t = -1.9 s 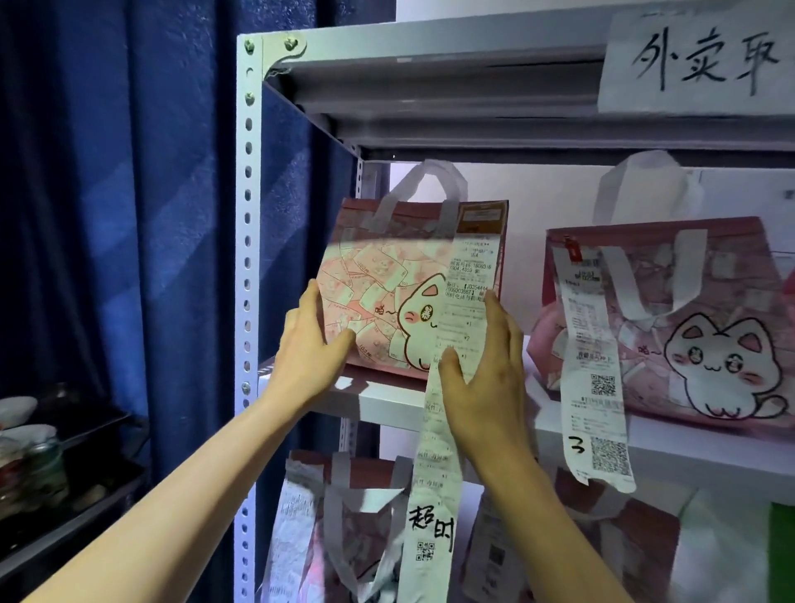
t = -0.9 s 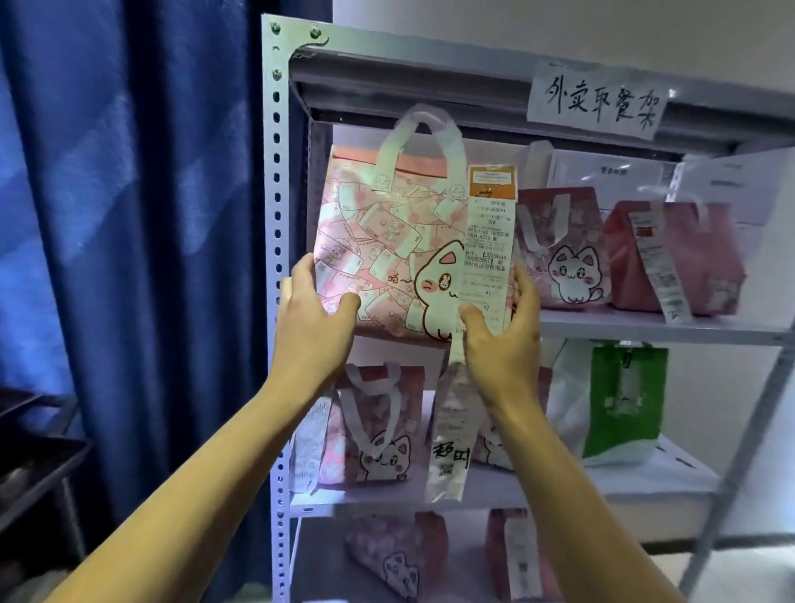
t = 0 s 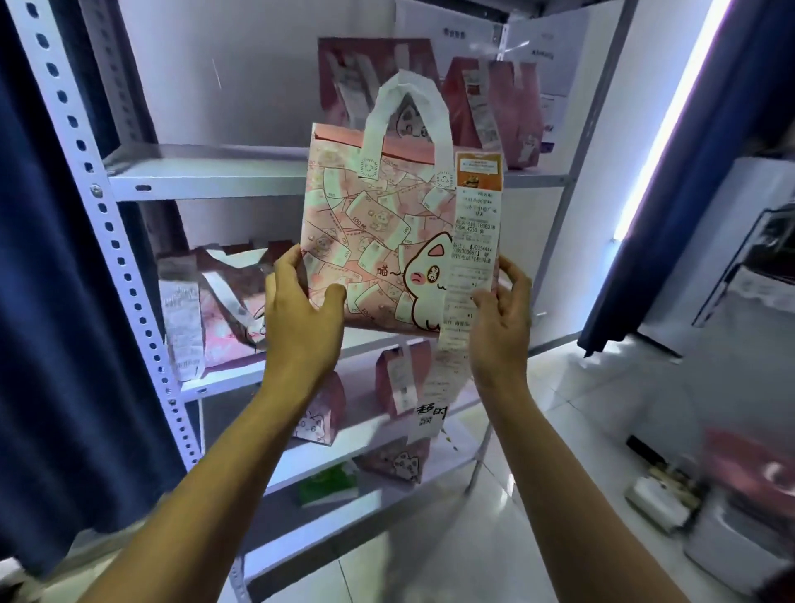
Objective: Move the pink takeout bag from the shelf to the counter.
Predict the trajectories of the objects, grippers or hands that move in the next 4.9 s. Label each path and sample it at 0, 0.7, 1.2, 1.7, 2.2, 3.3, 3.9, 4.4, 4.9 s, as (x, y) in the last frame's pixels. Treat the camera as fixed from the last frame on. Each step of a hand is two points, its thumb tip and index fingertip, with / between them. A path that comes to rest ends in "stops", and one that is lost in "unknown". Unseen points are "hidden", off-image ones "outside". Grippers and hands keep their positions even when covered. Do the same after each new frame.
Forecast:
pink cat-print takeout bag with long receipt: (400, 236) (668, 299) outside outside outside outside outside stops
left hand: (332, 284)/(304, 243) (604, 323)/(580, 290) (762, 340)/(743, 316) (781, 299)/(768, 279) (787, 284)/(778, 266) (768, 245)/(765, 237) (774, 245)/(775, 236) (782, 248)/(778, 237) (777, 253)/(774, 240)
right hand: (484, 288)/(495, 261) (746, 358)/(757, 339) outside outside outside outside outside stops

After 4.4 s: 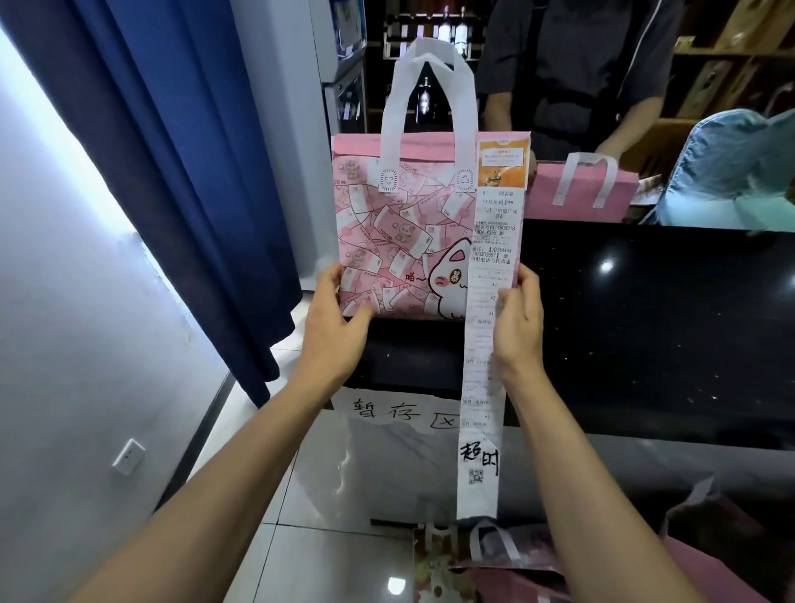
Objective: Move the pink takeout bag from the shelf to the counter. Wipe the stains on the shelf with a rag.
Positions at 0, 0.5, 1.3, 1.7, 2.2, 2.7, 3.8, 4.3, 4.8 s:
left hand: (372, 298)/(349, 262) (370, 306)/(348, 265) (371, 307)/(352, 263) (370, 302)/(350, 259) (382, 355)/(386, 319) (374, 445)/(381, 407) unknown
right hand: (509, 286)/(500, 265) (510, 279)/(498, 266) (513, 282)/(520, 263) (512, 281)/(528, 261) (513, 347)/(525, 315) (455, 428)/(452, 394) unknown

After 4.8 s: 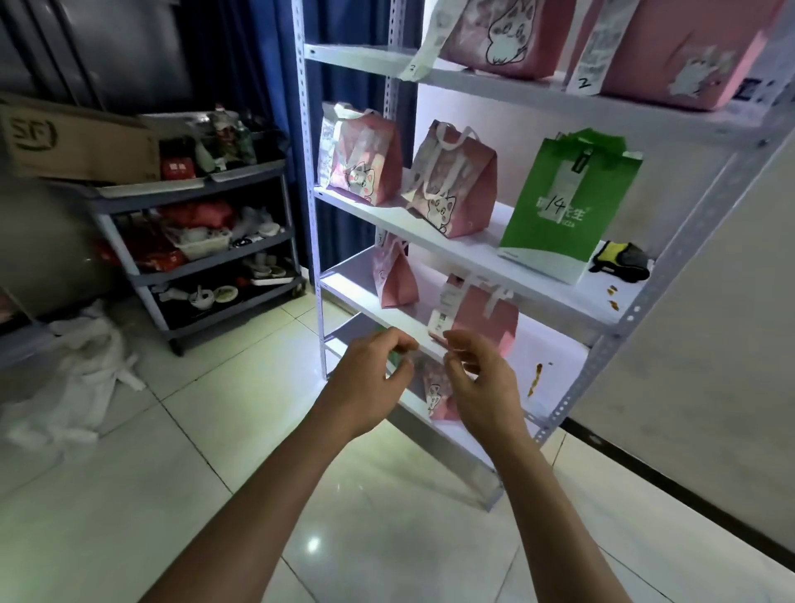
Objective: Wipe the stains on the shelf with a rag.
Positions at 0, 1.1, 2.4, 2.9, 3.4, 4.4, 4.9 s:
yellow and dark gray rag: (621, 260) (621, 260) (621, 260) (625, 255) (593, 264) (667, 253) outside
left hand: (409, 359)/(418, 346) (538, 289)/(548, 286) (752, 317)/(748, 311) (678, 264)/(673, 257) (636, 264)/(625, 249) (768, 211)/(754, 197) (794, 167)/(780, 136)
right hand: (449, 354)/(444, 335) (566, 287)/(568, 275) (785, 323)/(781, 312) (728, 276)/(720, 268) (689, 265)/(681, 257) (723, 218)/(711, 215) outside

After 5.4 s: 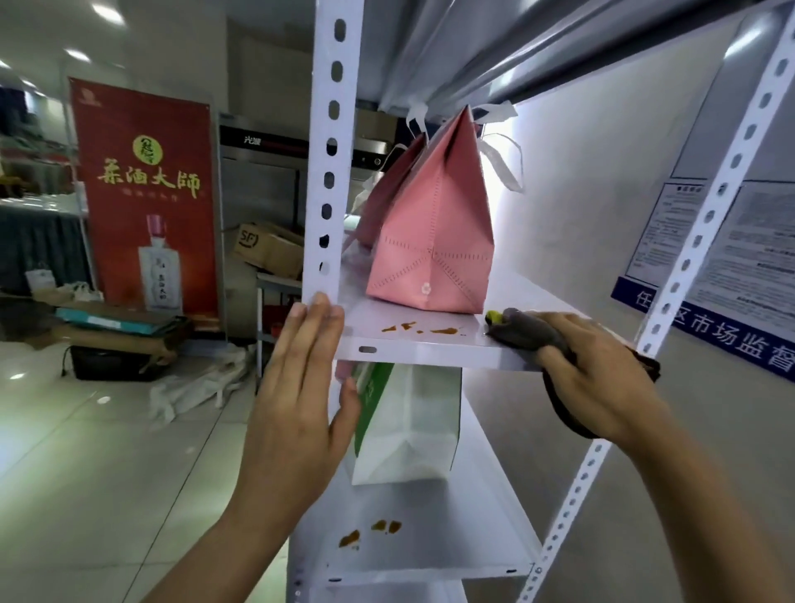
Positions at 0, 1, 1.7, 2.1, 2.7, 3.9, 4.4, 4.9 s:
yellow and dark gray rag: (565, 358) (552, 356) (466, 346) (486, 340) (487, 339) (480, 347) (485, 453) (478, 493)
left hand: (347, 374)/(331, 309) (314, 381)/(330, 313) (374, 401)/(374, 342) (371, 408)/(372, 400) (367, 409)/(364, 413) (360, 412)/(365, 402) (343, 407)/(368, 391) (380, 595)/(398, 536)
right hand: (542, 347)/(514, 315) (531, 334)/(495, 316) (455, 343)/(425, 315) (455, 351)/(429, 314) (450, 340)/(423, 317) (485, 353)/(463, 327) (522, 456)/(492, 406) (491, 501)/(478, 469)

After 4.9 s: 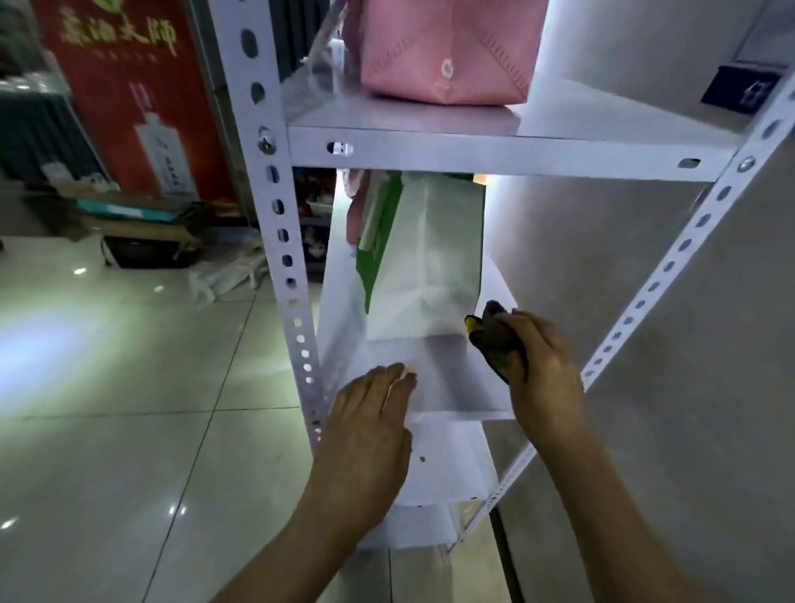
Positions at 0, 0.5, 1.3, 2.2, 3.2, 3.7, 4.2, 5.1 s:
yellow and dark gray rag: (497, 342) (470, 383) (375, 375) (401, 395) (473, 386) (463, 383) (418, 372) (440, 387)
left hand: (388, 433)/(406, 383) (343, 451)/(336, 397) (324, 405)/(299, 348) (321, 412)/(298, 345) (382, 447)/(367, 391) (368, 468)/(361, 407) (379, 472)/(359, 412) (367, 482)/(358, 416)
right hand: (512, 350)/(499, 318) (457, 400)/(449, 371) (349, 394)/(336, 366) (385, 413)/(368, 386) (447, 394)/(445, 365) (446, 395)/(435, 367) (394, 381)/(378, 362) (415, 413)/(404, 371)

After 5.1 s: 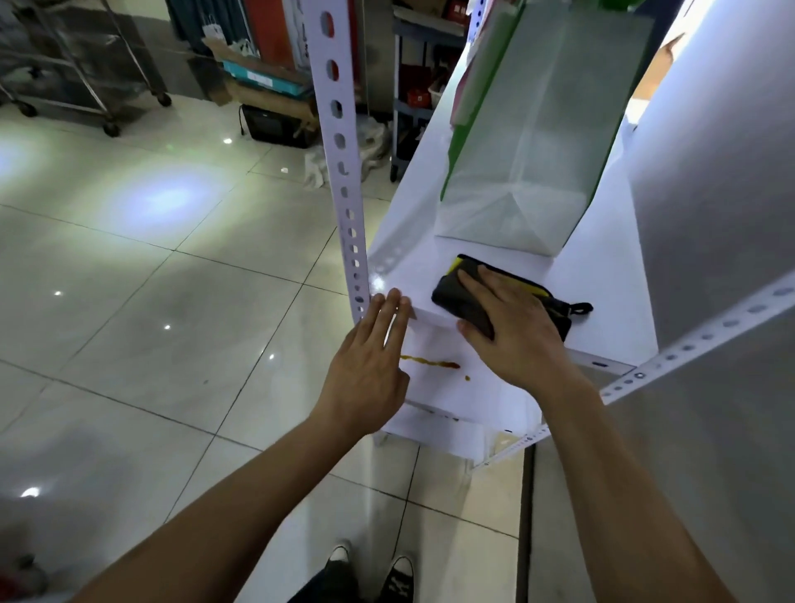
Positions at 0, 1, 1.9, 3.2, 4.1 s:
yellow and dark gray rag: (499, 302) (506, 445) (486, 397) (420, 362) (469, 398)
left hand: (391, 368)/(399, 303) (391, 503)/(394, 445) (420, 432)/(417, 393) (399, 437)/(412, 398) (404, 434)/(401, 393)
right hand: (462, 320)/(464, 274) (506, 432)/(505, 401) (472, 403)/(475, 378) (414, 374)/(401, 350) (462, 404)/(454, 377)

